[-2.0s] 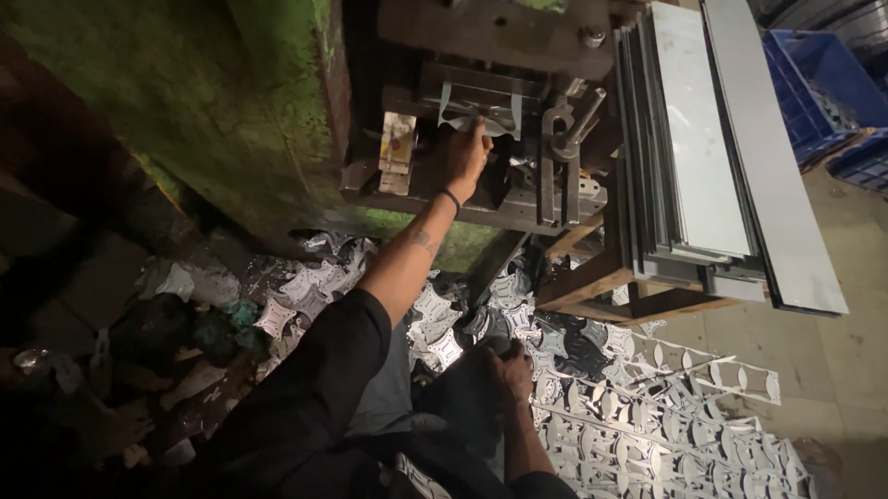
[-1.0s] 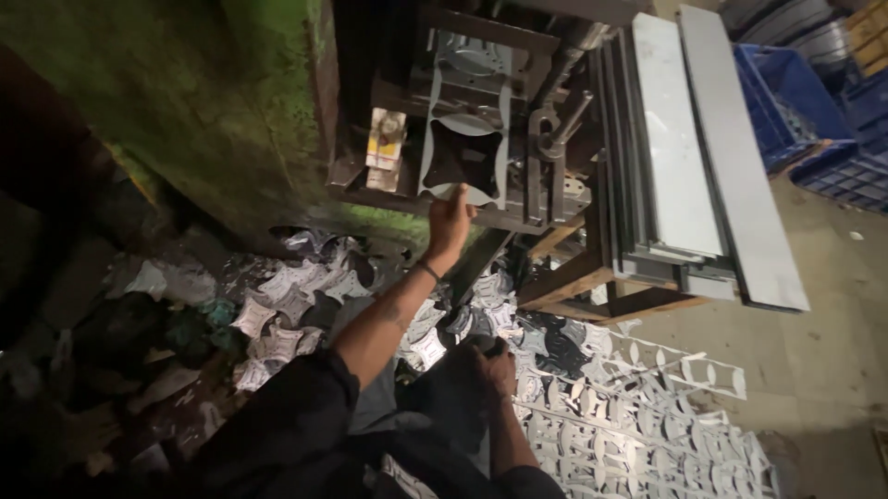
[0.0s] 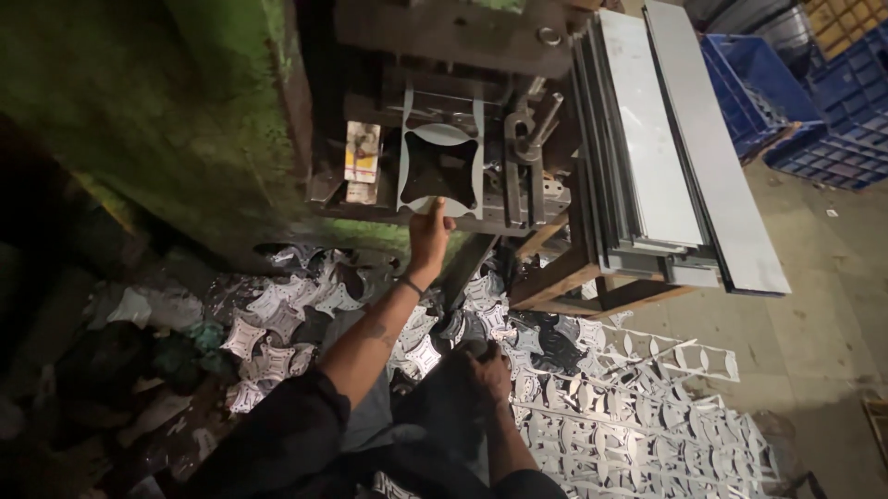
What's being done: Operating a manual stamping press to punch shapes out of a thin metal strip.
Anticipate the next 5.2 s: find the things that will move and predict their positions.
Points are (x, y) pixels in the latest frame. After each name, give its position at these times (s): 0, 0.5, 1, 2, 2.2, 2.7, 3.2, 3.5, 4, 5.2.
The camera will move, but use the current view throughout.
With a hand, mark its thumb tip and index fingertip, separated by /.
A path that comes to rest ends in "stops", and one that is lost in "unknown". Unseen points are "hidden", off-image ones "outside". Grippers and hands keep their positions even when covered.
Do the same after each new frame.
punched ladder-like metal strip: (443, 134) (460, 123) (456, 174) (455, 175) (458, 179) (474, 166) (469, 205) (466, 208) (468, 211) (469, 247)
left hand: (439, 198)/(449, 223) (465, 174)/(468, 209) (455, 272)/(457, 301) (453, 271)/(460, 295) (455, 271)/(460, 299) (480, 254)/(484, 289) (459, 354)/(464, 378) (462, 359)/(465, 384) (472, 365)/(474, 392) (434, 268)/(452, 253)
right hand: (467, 356)/(493, 342) (466, 356)/(496, 347) (470, 355)/(497, 346) (472, 354)/(500, 344) (473, 355)/(502, 345) (475, 355)/(502, 345) (491, 362)/(497, 350) (495, 362)/(497, 349) (538, 337)/(527, 335) (497, 360)/(513, 326)

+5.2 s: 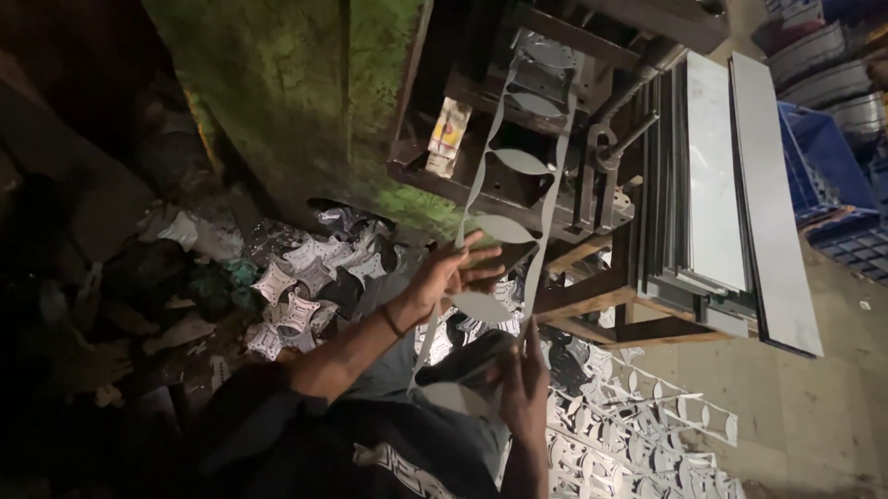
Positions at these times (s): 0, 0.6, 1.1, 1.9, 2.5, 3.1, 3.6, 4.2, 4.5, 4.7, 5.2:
punched ladder-like metal strip: (504, 229) (492, 232) (490, 234) (483, 241) (490, 247) (485, 254) (497, 215) (507, 231) (506, 222) (503, 216) (500, 210)
left hand: (465, 244)/(483, 232) (455, 266)/(474, 247) (454, 267)/(473, 250) (446, 275)/(465, 259) (445, 274)/(458, 243) (439, 292)/(450, 261) (434, 345)/(442, 305) (444, 357)/(457, 319) (439, 346)/(460, 326) (436, 340)/(458, 320) (436, 327)/(457, 306)
right hand: (515, 346)/(535, 315) (511, 357)/(525, 325) (510, 357)/(525, 327) (502, 362)/(516, 332) (513, 321)/(512, 297) (514, 328)/(530, 301) (509, 369)/(525, 338) (516, 372)/(536, 342) (525, 361)/(540, 331) (523, 353)/(536, 323) (519, 341)/(537, 310)

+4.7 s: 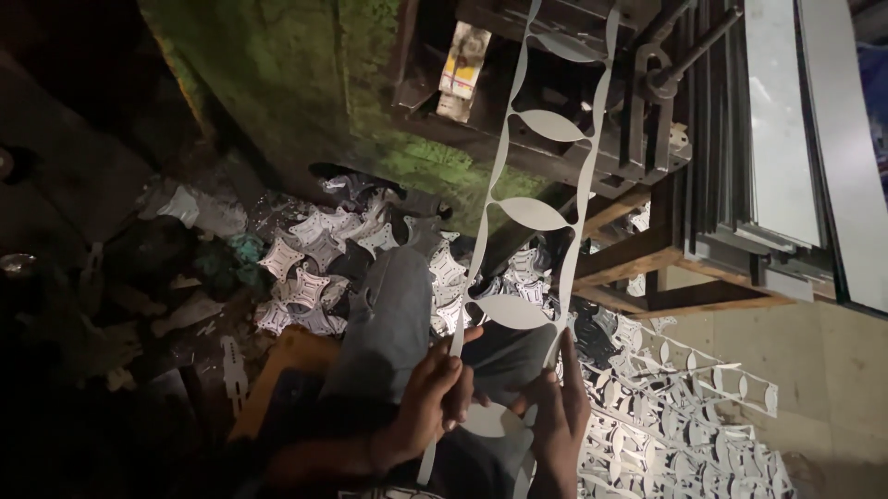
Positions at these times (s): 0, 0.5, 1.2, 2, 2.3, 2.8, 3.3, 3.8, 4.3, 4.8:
punched ladder-like metal strip: (531, 215) (527, 208) (540, 212) (607, 289) (620, 339) (570, 338) (691, 313) outside outside outside
left hand: (451, 358)/(477, 331) (452, 342)/(475, 317) (457, 351)/(478, 316) (508, 262)/(531, 228) (594, 295)/(597, 223) (563, 314)/(548, 242) (703, 410)/(718, 263) (703, 414)/(767, 382) (465, 314)/(475, 306) (430, 278)/(437, 283)
right hand: (548, 372)/(565, 335) (545, 358)/(566, 321) (554, 372)/(574, 336) (632, 490)/(648, 456) outside outside/(618, 478) outside outside outside outside

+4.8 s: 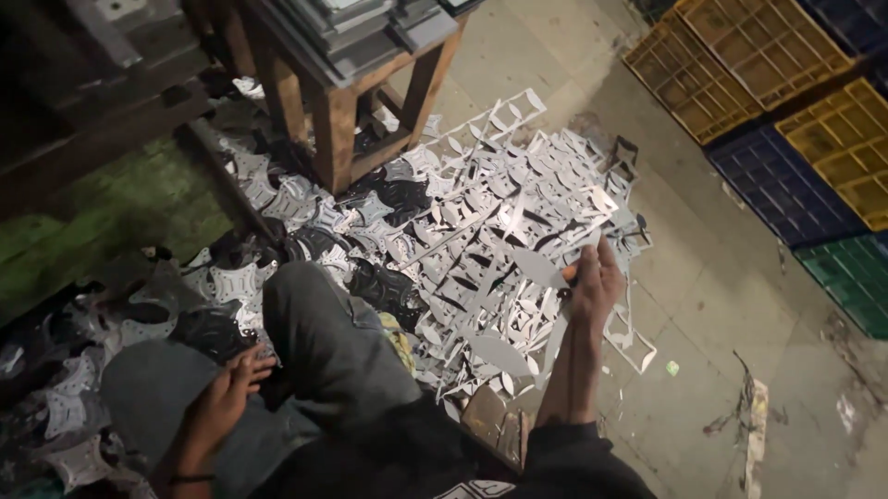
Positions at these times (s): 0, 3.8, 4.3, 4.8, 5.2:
right hand: (586, 247)/(588, 229) (431, 348)/(432, 352) (434, 328)/(436, 331) (449, 323)/(452, 321) (452, 325)/(457, 328)

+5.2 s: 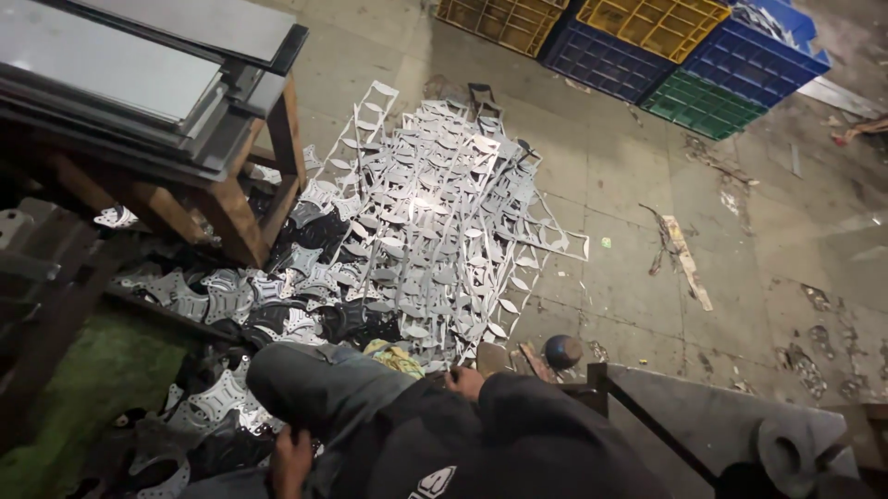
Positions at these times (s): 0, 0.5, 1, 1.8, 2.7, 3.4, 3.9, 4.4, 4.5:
left hand: (306, 425)/(294, 419) (296, 426)/(293, 423) (284, 432)/(285, 425) (306, 428)/(304, 425) (291, 395)/(289, 390) (298, 388)/(299, 382) (298, 366)/(298, 359) (288, 355)/(290, 350) (286, 348)/(289, 344)
right hand: (443, 374)/(449, 372) (426, 370)/(431, 370) (410, 377)/(412, 374) (402, 406)/(395, 403) (405, 344)/(406, 340) (431, 342)/(432, 339) (421, 328)/(423, 325) (408, 307)/(411, 305) (406, 300)/(408, 298)

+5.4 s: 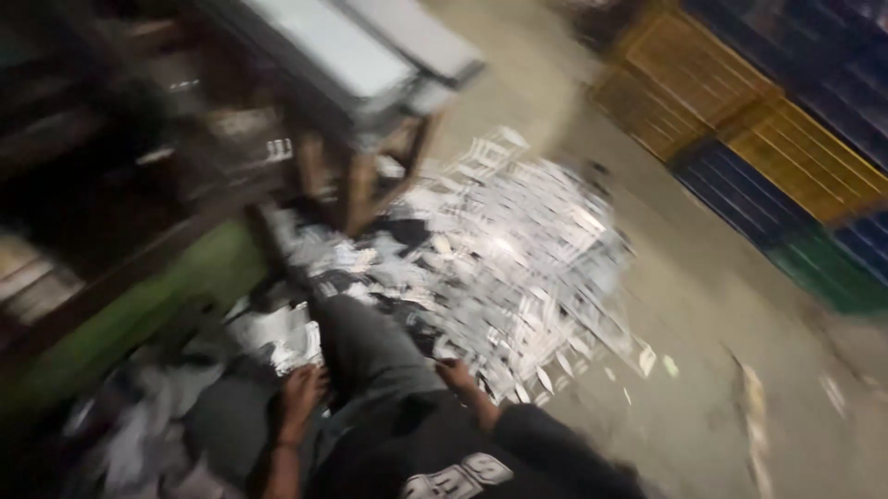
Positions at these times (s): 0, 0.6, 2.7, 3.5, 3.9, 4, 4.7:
left hand: (316, 367)/(318, 361) (321, 401)/(327, 401) (307, 386)/(320, 375) (325, 401)/(330, 394) (336, 399)/(339, 396) (336, 399)/(340, 396) (272, 419)/(297, 408)
right hand: (435, 362)/(434, 363) (384, 374)/(398, 349) outside (425, 355)/(419, 346) (463, 360)/(462, 361) (460, 359)/(459, 362) (387, 371)/(392, 338)

